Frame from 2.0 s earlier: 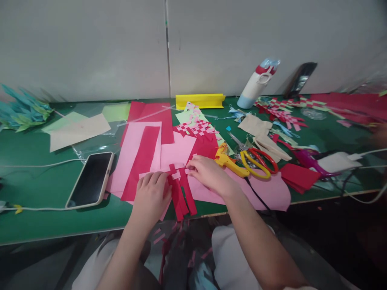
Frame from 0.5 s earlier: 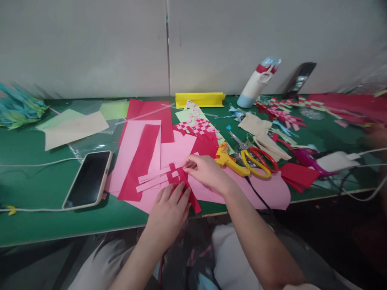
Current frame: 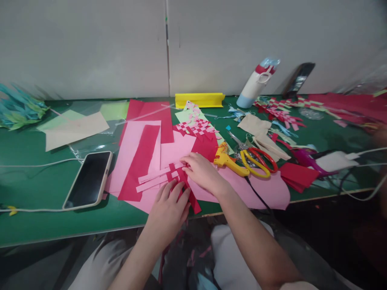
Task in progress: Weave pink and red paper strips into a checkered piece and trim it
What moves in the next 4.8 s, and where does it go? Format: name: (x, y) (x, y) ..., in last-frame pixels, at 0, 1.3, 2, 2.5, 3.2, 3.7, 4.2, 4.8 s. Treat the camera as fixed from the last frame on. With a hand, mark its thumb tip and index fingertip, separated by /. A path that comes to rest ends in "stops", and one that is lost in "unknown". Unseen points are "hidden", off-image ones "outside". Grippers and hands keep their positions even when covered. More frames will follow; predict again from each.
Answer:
pink and red woven paper piece: (175, 177) (173, 183) (159, 184) (155, 179) (158, 180) (160, 180) (161, 180) (170, 183)
left hand: (187, 203)/(189, 189) (164, 182)/(164, 173) (151, 177)/(146, 169) (150, 174)/(150, 169) (156, 176)/(157, 174) (158, 176)/(160, 177) (160, 175)/(160, 177) (169, 179)/(171, 180)
right hand: (184, 166)/(179, 163) (171, 169)/(168, 160) (177, 161)/(174, 172) (161, 181)/(166, 185) (158, 191)/(170, 193) (161, 189)/(175, 190) (161, 195)/(171, 195) (175, 169)/(161, 158)

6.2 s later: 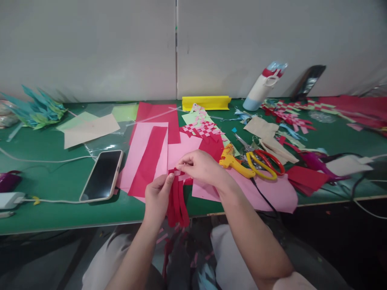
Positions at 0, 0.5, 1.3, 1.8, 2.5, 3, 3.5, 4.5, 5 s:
pink and red woven paper piece: (177, 184) (177, 184) (167, 177) (168, 176) (169, 173) (167, 173) (167, 173) stops
left hand: (174, 175)/(173, 190) (172, 174)/(173, 174) (158, 165)/(160, 169) (162, 164)/(159, 162) (179, 194)/(183, 183) (178, 196)/(183, 183) (178, 196)/(184, 183) (179, 196)/(182, 184) (178, 191)/(182, 181)
right hand: (179, 166)/(179, 172) (180, 169)/(178, 175) (169, 181)/(184, 190) (171, 183)/(178, 190) (179, 169)/(178, 167) (179, 163)/(180, 164) (179, 166)/(178, 162) (182, 165)/(181, 167) (208, 157)/(213, 162)

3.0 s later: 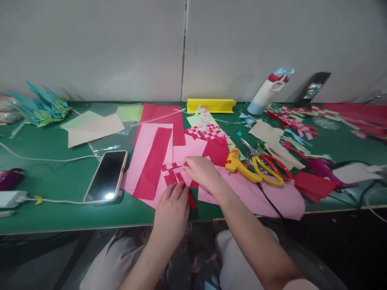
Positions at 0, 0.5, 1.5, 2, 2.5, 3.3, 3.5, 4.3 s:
pink paper strip: hidden hidden hidden (223, 180) (218, 181) (213, 191) (207, 195) (178, 192)
left hand: (184, 199)/(189, 186) (184, 199)/(190, 186) (185, 199)/(188, 187) (185, 194)/(189, 184) (188, 188)/(192, 181) (195, 186)/(194, 179) (186, 181)/(183, 175) (161, 204)/(163, 190)
right hand: (184, 166)/(185, 166) (184, 168)/(183, 164) (188, 167)/(187, 170) (215, 161)/(220, 166) (211, 164)/(211, 165) (200, 170)/(204, 167) (190, 181)/(191, 173) (193, 187)/(185, 181)

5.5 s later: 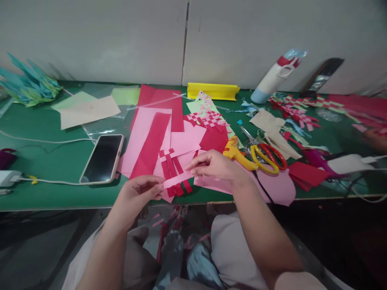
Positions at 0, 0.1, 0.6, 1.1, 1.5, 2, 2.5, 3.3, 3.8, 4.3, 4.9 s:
pink paper strip: (178, 179) (180, 185) (183, 192) (183, 200) (182, 207) (187, 204) (187, 203) (184, 196) (184, 195) (185, 191) (187, 195)
left hand: (165, 187)/(163, 181) (166, 193)/(165, 187) (167, 200)/(167, 196) (174, 206)/(175, 200) (164, 197)/(165, 189) (173, 195)/(177, 185) (174, 190)/(177, 184) (166, 186)/(174, 183) (174, 186)/(177, 181) (171, 183)/(174, 180) (171, 181)/(173, 179)
right hand: (192, 174)/(185, 170) (192, 177)/(186, 175) (192, 194)/(193, 191) (192, 197)/(192, 198) (197, 201)/(197, 203) (202, 199)/(200, 202) (202, 198)/(199, 201) (197, 194)/(197, 198) (196, 192)/(197, 196) (196, 189)/(197, 193) (197, 190)/(201, 196)

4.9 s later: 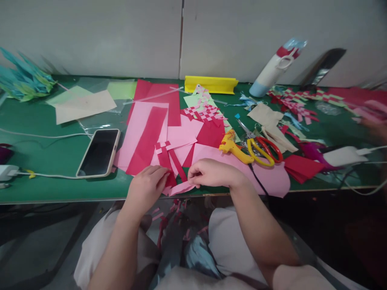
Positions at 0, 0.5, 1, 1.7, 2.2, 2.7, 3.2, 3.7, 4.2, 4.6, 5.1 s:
pink paper strip: (183, 188) (180, 182) (181, 184) (181, 177) (180, 176) (178, 175) (176, 172) (175, 173) (175, 167) (176, 166) (173, 159)
left hand: (167, 174)/(169, 172) (167, 175)/(170, 173) (166, 175)/(169, 173) (164, 178)/(170, 176) (162, 178)/(170, 174) (162, 176)/(167, 169) (162, 178)/(166, 174) (159, 176)/(164, 172) (160, 179)/(166, 176) (162, 180)/(167, 178) (172, 186)/(176, 177)
right hand: (192, 182)/(196, 188) (190, 176)/(193, 182) (192, 179)/(195, 184) (188, 175)/(188, 178) (188, 172)/(188, 174) (186, 172)/(186, 177) (182, 171)/(182, 171) (181, 171)/(181, 173) (182, 162)/(181, 161) (183, 161)/(179, 162) (181, 154)/(177, 155)

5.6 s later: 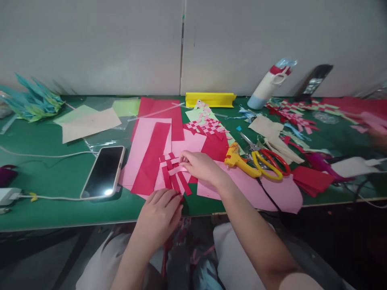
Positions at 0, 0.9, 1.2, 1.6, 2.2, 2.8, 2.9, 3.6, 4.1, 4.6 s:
pink paper strip: (178, 169) (178, 171) (181, 170) (182, 169) (173, 167) (163, 162) stops
left hand: (179, 205)/(184, 197) (172, 184)/(176, 179) (174, 181)/(175, 171) (178, 174)/(175, 170) (170, 173)/(169, 179) stops
right hand: (184, 163)/(181, 164) (185, 164)/(181, 165) (181, 163)/(181, 165) (182, 156)/(179, 164) (189, 198)/(186, 183) (183, 184)/(185, 183) (183, 180)/(183, 180) (190, 199)/(185, 181) (182, 181)/(182, 180) (186, 171)/(181, 171)

